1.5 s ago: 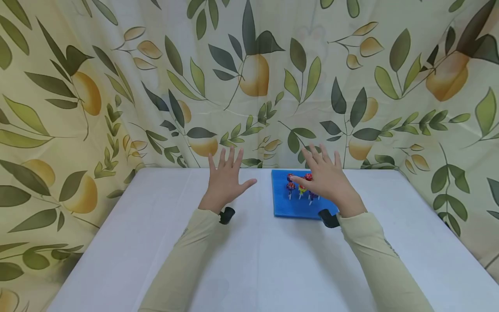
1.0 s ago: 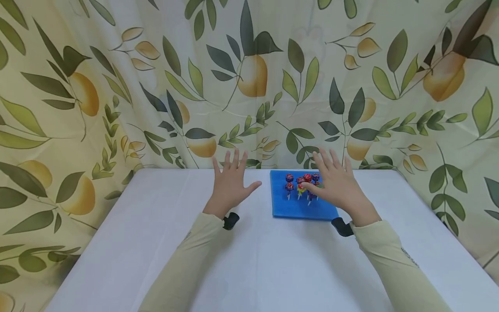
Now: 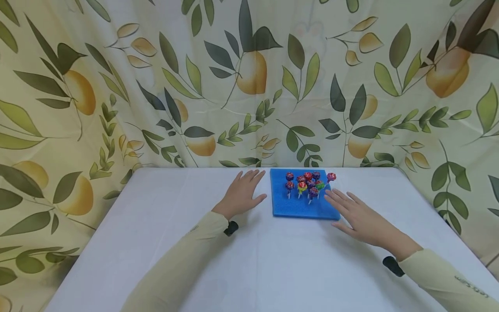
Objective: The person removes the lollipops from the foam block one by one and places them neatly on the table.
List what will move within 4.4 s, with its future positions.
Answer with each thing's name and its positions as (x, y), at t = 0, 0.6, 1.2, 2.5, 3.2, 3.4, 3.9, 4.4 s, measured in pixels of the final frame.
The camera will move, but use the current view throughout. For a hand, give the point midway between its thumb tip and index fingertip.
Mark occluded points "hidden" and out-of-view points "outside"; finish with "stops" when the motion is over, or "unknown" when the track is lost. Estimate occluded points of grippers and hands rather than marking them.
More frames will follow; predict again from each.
purple lollipop: (290, 185) (290, 185) (290, 185) (290, 186) (289, 178) (286, 176) (271, 175) (257, 175)
left hand: (274, 184) (281, 181) (293, 184) (300, 186) (297, 177) (294, 175) (280, 173) (267, 175)

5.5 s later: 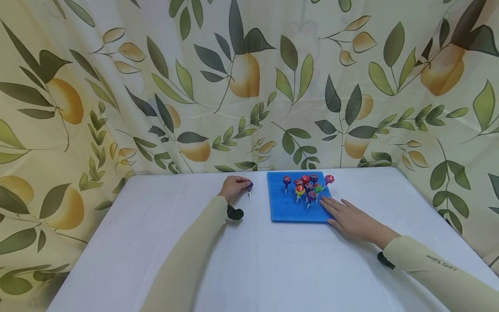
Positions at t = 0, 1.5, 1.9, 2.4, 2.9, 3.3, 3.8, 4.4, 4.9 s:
left hand: (259, 183) (259, 183) (256, 180) (256, 174) (284, 181) (300, 190) (307, 192) stops

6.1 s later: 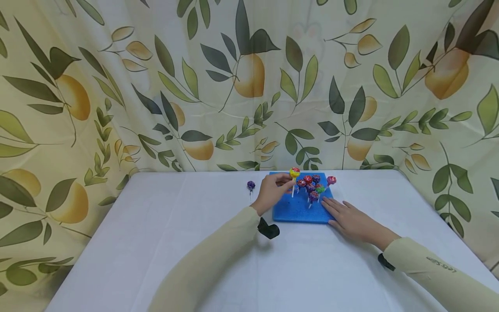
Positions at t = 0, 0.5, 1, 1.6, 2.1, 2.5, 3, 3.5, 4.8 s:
yellow lollipop: (294, 174) (271, 170) (246, 172) (236, 180) (242, 185) stops
left hand: (303, 180) (281, 176) (256, 179) (246, 186) (251, 190) (251, 190) stops

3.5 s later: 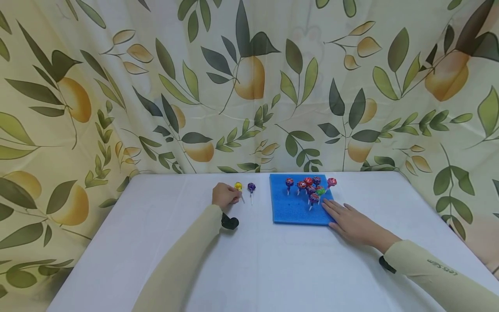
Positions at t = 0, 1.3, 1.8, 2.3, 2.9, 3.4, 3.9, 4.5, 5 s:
left hand: (248, 193) (250, 196) (250, 194) (249, 194) (249, 195) (250, 196) (248, 189) (277, 178) (293, 182)

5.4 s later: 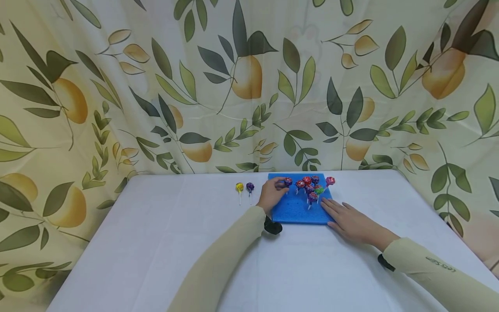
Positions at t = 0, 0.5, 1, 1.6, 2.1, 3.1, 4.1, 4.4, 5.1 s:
purple lollipop: (288, 182) (288, 182) (287, 180) (286, 175) (273, 171) (233, 178) (227, 187) stops
left hand: (296, 183) (296, 184) (296, 183) (294, 180) (281, 179) (242, 185) (237, 193) (237, 194) (237, 197)

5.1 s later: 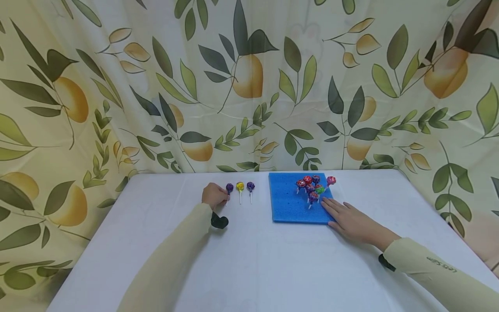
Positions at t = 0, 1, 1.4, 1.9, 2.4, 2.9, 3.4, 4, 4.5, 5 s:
left hand: (238, 197) (236, 197) (236, 195) (236, 196) (235, 195) (236, 183) (262, 178) (298, 190) (313, 194) (320, 198)

